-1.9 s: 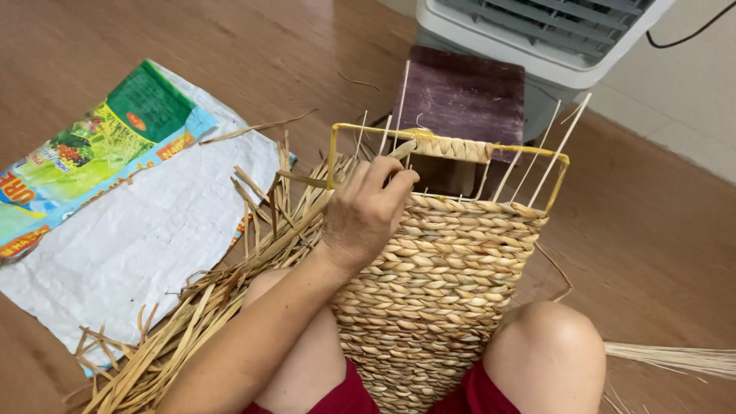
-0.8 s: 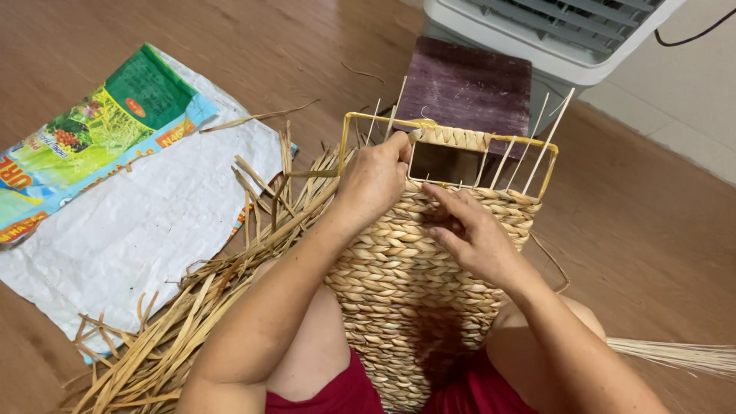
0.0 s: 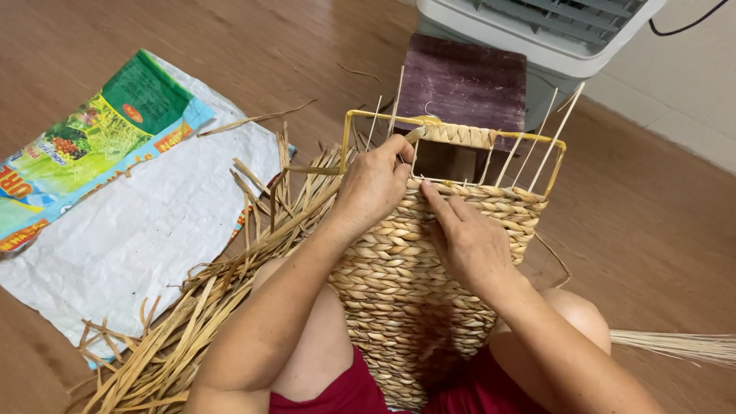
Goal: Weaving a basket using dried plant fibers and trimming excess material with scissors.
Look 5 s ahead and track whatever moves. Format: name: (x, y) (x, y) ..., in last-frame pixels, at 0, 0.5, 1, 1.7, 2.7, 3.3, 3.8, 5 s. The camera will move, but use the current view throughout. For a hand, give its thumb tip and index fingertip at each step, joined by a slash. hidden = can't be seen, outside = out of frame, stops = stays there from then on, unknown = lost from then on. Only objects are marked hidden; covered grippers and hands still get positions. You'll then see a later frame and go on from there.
left hand: (407, 166)/(407, 159) (397, 162)/(402, 149) (447, 179)/(451, 165) (449, 176)/(456, 171) (471, 171)/(464, 176) (216, 193)/(220, 195) (220, 263)/(221, 258) (457, 147)/(461, 136)
right hand: (429, 227)/(427, 182) (451, 219)/(452, 183) (461, 221)/(464, 180) (451, 234)/(462, 183) (496, 185)/(495, 173) (445, 183)/(444, 161) (437, 185)/(434, 163) (470, 189)/(457, 195)

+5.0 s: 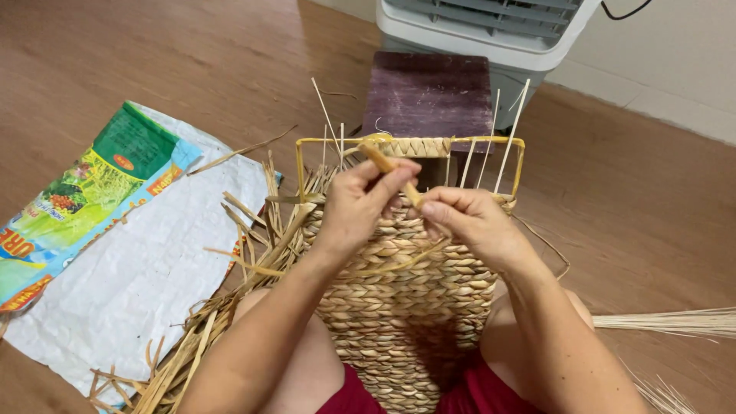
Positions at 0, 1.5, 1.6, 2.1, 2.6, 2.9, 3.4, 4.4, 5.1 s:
long flat dried fiber strip: (412, 195) (394, 172) (390, 171) (379, 176) (352, 199) (436, 228) (427, 253) (412, 247) (421, 243)
metal scissors: hidden hidden (652, 332) (501, 293) (554, 269) (547, 240) (473, 136) (451, 214) (438, 208)
left hand: (401, 172)/(408, 159) (318, 141)/(342, 138) (313, 141)/(338, 136) (281, 141)/(309, 136) (285, 136)/(303, 125) (407, 180)/(422, 176) (442, 215)/(457, 222) (401, 182)/(409, 183) (412, 185)/(419, 195)
right hand: (428, 207)/(418, 214) (571, 378)/(580, 352) (622, 376)/(622, 343) (528, 319)/(472, 295) (561, 296)/(518, 280) (522, 270)/(531, 225) (436, 177)/(456, 134) (426, 231)/(442, 185) (426, 234)/(429, 210)

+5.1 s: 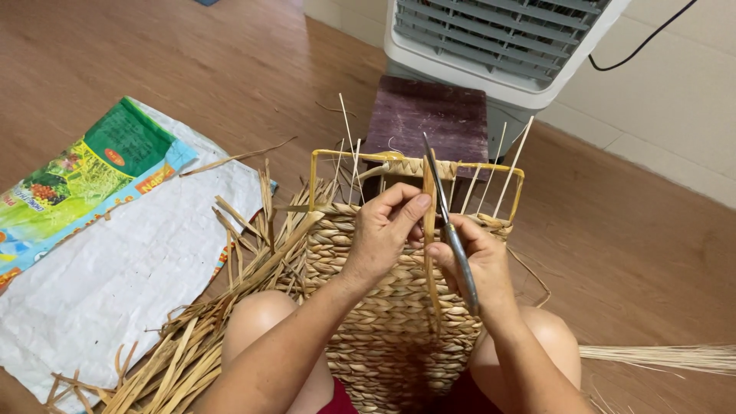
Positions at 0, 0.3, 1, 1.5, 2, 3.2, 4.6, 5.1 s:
long flat dried fiber strip: (429, 253) (422, 206) (433, 145) (443, 203) (450, 219) (453, 169) (484, 237) (494, 233)
metal scissors: (446, 221) (620, 204) hidden hidden hidden hidden hidden hidden
left hand: (425, 198)/(430, 207) (382, 186)/(399, 183) (431, 232)/(441, 217) (418, 239)/(445, 237) (440, 229)/(428, 235) (445, 223)/(432, 235) (465, 312)/(463, 332) (479, 270)/(487, 265)
right hand: (434, 244)/(436, 222) (591, 219)/(585, 218) (533, 217)/(519, 210) (461, 189)/(454, 185) (448, 222)/(445, 220) (448, 195)/(436, 193) (510, 150)/(497, 162) (535, 142)/(516, 149)

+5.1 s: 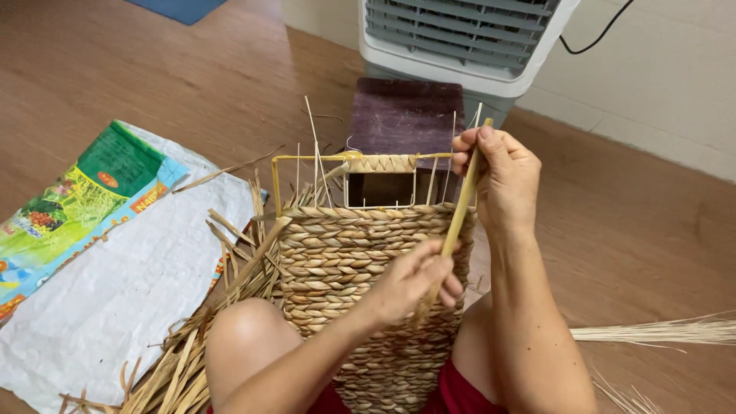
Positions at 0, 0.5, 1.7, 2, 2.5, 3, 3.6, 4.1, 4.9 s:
long flat dried fiber strip: (459, 219) (475, 215) (459, 259) (463, 266) (473, 213) (487, 253) (419, 299) (430, 204) (400, 212)
left hand: (448, 256)/(457, 251) (458, 259)/(462, 286) (420, 366)/(432, 391) (420, 381)/(436, 348) (460, 241)/(469, 262) (434, 361)/(445, 375) (372, 213)/(384, 206) (324, 194)/(323, 180) (329, 198)/(340, 181)
right hand: (488, 127)/(472, 135) (505, 123)/(494, 128) (498, 134)/(487, 138) (498, 139)/(484, 144) (515, 137)/(500, 140) (553, 135)/(539, 135) (380, 229)/(355, 167) (443, 201)/(439, 204) (394, 205)/(383, 204)

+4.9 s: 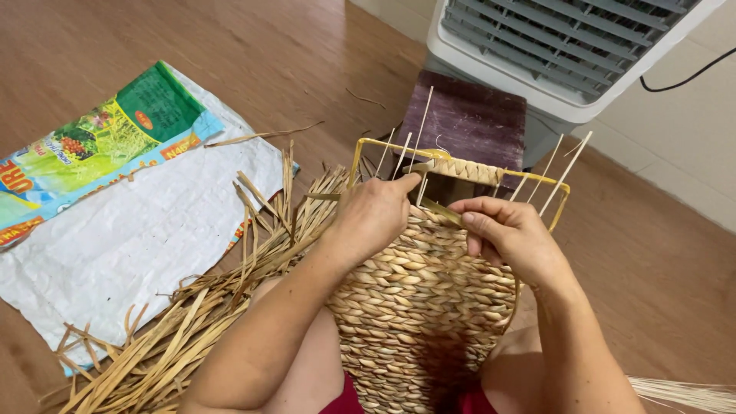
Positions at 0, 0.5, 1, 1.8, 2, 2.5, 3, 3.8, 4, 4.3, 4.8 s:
long flat dried fiber strip: (471, 223) (478, 232) (494, 317) (437, 258) (418, 254) (513, 184) (468, 244) (458, 208) (461, 208) (458, 215) (452, 198)
left hand: (400, 193)/(413, 177) (410, 200)/(411, 207) (397, 213)/(390, 216) (433, 206)/(428, 201) (430, 203)/(427, 197) (424, 206)/(422, 204) (427, 206)/(423, 201) (424, 206)/(421, 204) (425, 208)/(421, 206) (422, 213)/(419, 208) (416, 209)/(414, 210)
right hand: (468, 215)/(453, 211) (461, 219)/(452, 213) (439, 220)/(440, 223) (447, 284)/(455, 281) (434, 278)/(438, 268) (551, 153)/(542, 148) (479, 194)/(479, 182) (556, 145)/(538, 137) (545, 157)/(540, 146) (466, 234)/(442, 219) (450, 166)/(442, 185)

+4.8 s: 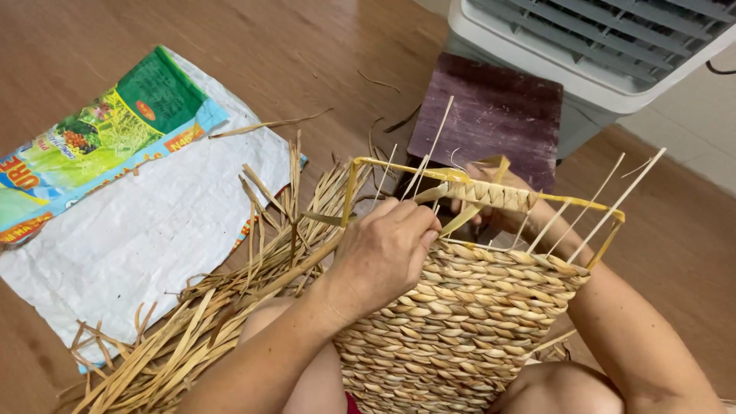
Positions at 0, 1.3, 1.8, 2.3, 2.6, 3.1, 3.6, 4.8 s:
long flat dried fiber strip: (471, 210) (466, 214) (467, 215) (461, 212) (458, 213) (453, 219) (450, 227) (408, 323)
left hand: (429, 232)/(426, 232) (413, 257)/(425, 236) (421, 259)/(420, 245) (425, 240)/(416, 238) (420, 233)/(418, 243) (444, 255)/(437, 231) (431, 222)/(433, 221) (439, 228)/(447, 214)
right hand: (470, 168)/(460, 188) (439, 211)/(429, 213) (441, 228)/(431, 222) (435, 229)/(417, 214) (438, 228)/(419, 213) (442, 219)/(434, 222) (712, 189)/(696, 197) outside

